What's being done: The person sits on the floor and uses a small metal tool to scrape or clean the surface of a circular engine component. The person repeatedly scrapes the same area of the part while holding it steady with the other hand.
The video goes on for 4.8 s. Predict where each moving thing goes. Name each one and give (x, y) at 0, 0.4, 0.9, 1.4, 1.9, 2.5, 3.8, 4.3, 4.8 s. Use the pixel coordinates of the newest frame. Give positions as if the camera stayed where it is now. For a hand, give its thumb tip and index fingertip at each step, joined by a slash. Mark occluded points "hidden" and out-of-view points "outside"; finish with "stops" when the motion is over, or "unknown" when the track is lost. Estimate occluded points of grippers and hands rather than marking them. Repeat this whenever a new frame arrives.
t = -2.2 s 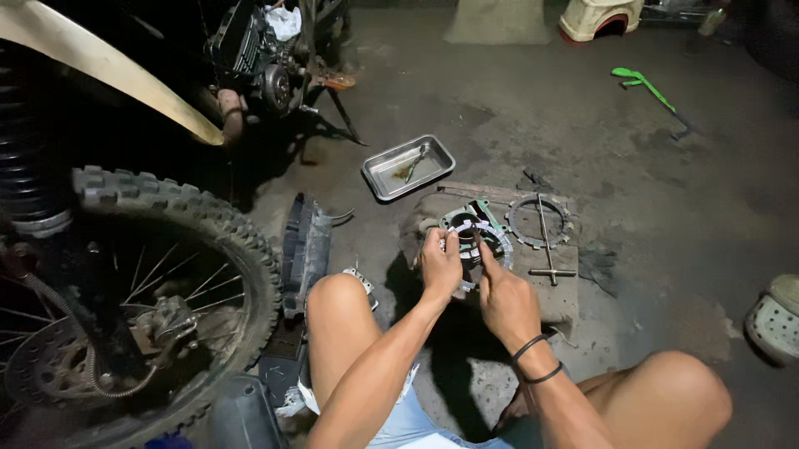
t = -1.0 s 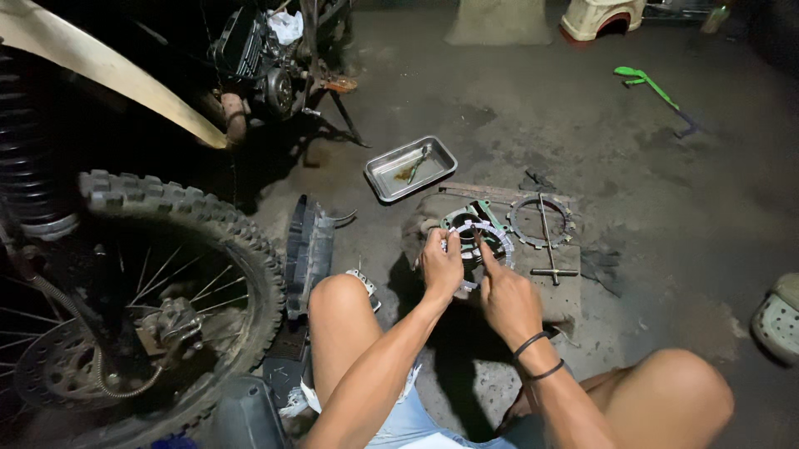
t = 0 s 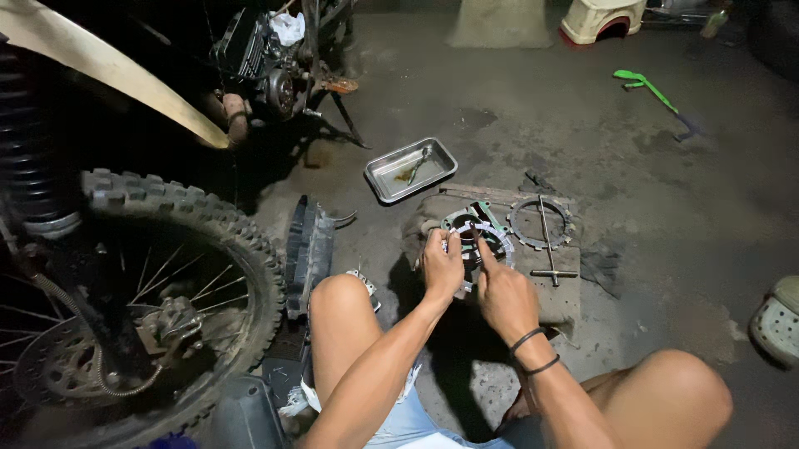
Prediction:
thin rusty hacksaw blade: (477, 236) (478, 238) (476, 235) (492, 237) (478, 248) (475, 242) (474, 241) (475, 242) (535, 245)
right hand: (486, 278)/(480, 239) (485, 281)/(479, 240) (485, 276)/(480, 237) (501, 279)/(495, 239) (488, 282)/(480, 256) (487, 278)/(479, 253) (486, 276)/(477, 249) (486, 277)/(477, 252) (520, 266)/(531, 253)

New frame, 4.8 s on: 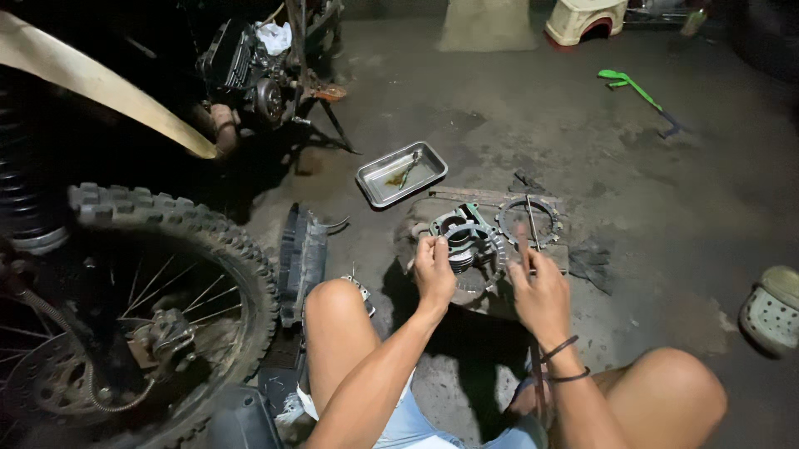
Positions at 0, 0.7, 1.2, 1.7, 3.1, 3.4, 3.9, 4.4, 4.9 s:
thin rusty hacksaw blade: (523, 244) (507, 244) (472, 243) (466, 240) (465, 238) (464, 236) (465, 237) (463, 235) (476, 242)
right hand: (509, 266)/(520, 252) (492, 263)/(507, 246) (481, 273)/(474, 242) (477, 273)/(471, 244) (472, 275)/(469, 240) (470, 273)/(466, 238) (470, 273)/(468, 240) (470, 272)/(466, 239) (483, 274)/(480, 250)

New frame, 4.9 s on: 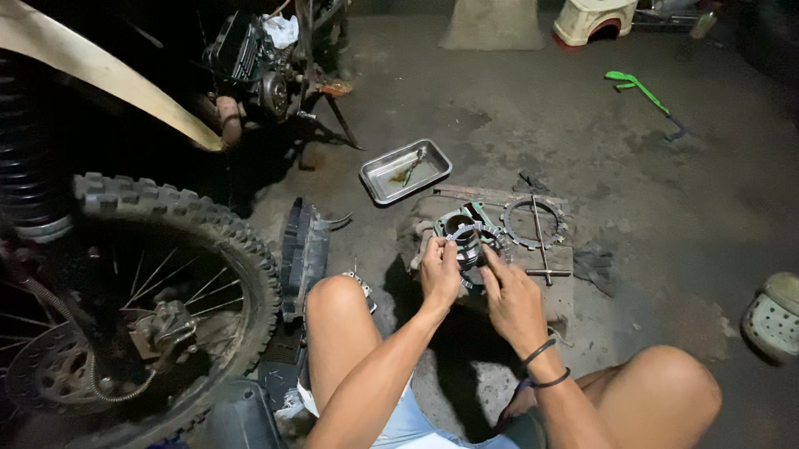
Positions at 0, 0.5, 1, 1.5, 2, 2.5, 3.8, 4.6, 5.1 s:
thin rusty hacksaw blade: (481, 242) (467, 243) (469, 243) (466, 240) (465, 239) (467, 240) (466, 239) (518, 245) (500, 241)
right hand: (487, 274)/(485, 249) (477, 271)/(471, 250) (477, 271)/(470, 248) (476, 268)/(468, 245) (474, 265)/(467, 244) (477, 266)/(470, 245) (476, 264)/(467, 243) (520, 258)/(516, 254) (504, 250)/(497, 247)

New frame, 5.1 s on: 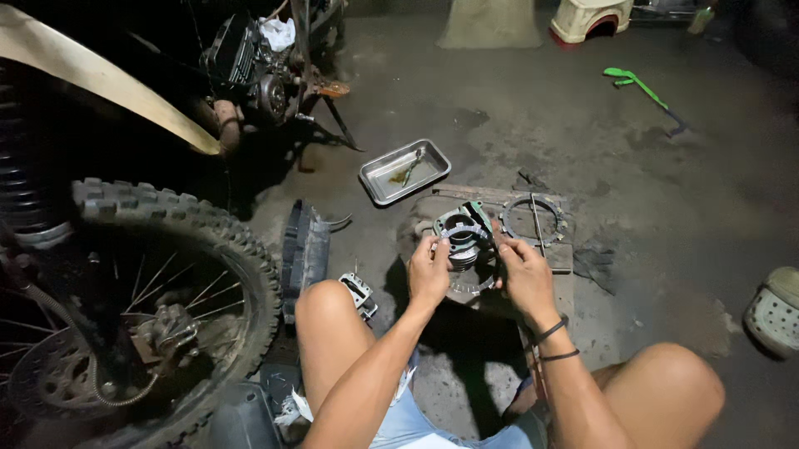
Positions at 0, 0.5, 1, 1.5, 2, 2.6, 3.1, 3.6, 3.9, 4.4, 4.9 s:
thin rusty hacksaw blade: (499, 239) (484, 244) (477, 248) (477, 254) (473, 243) stops
right hand: (504, 249)/(497, 245) (492, 271)/(490, 248) (487, 276)/(483, 250) (487, 279)/(483, 259) (484, 276)/(478, 256) (481, 278)/(477, 248) stops

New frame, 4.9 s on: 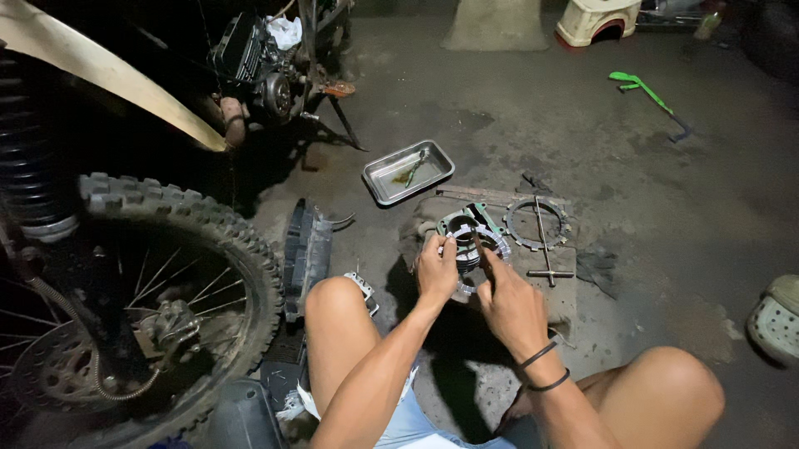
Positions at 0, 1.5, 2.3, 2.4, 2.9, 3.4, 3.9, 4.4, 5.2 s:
thin rusty hacksaw blade: (478, 243) (469, 244) (468, 242) (468, 244) (468, 243) (470, 245) (469, 243) (515, 231) (505, 231)
right hand: (488, 281)/(484, 250) (479, 280)/(472, 257) (481, 278)/(472, 254) (482, 281)/(472, 257) (482, 280)/(474, 256) (481, 280)/(473, 256) (480, 279)/(473, 255) (519, 258)/(519, 234) (510, 257)/(508, 238)

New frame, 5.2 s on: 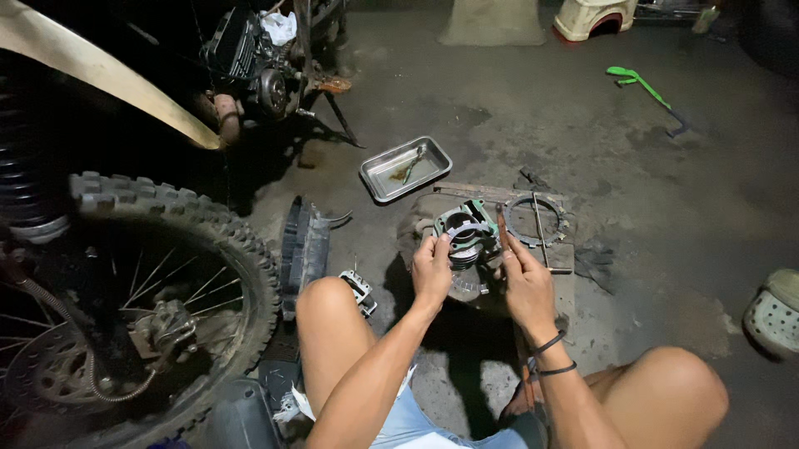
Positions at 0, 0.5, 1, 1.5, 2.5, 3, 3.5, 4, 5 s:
thin rusty hacksaw blade: (503, 228) (492, 235) (472, 241) (471, 241) (472, 242) (470, 239) (469, 238) (475, 238) (467, 243)
right hand: (509, 254)/(506, 235) (498, 262)/(496, 238) (487, 281)/(477, 249) (484, 282)/(476, 249) (477, 282)/(473, 249) (477, 282)/(473, 246) (476, 282)/(472, 245) (484, 279)/(478, 241) (481, 276)/(473, 251)

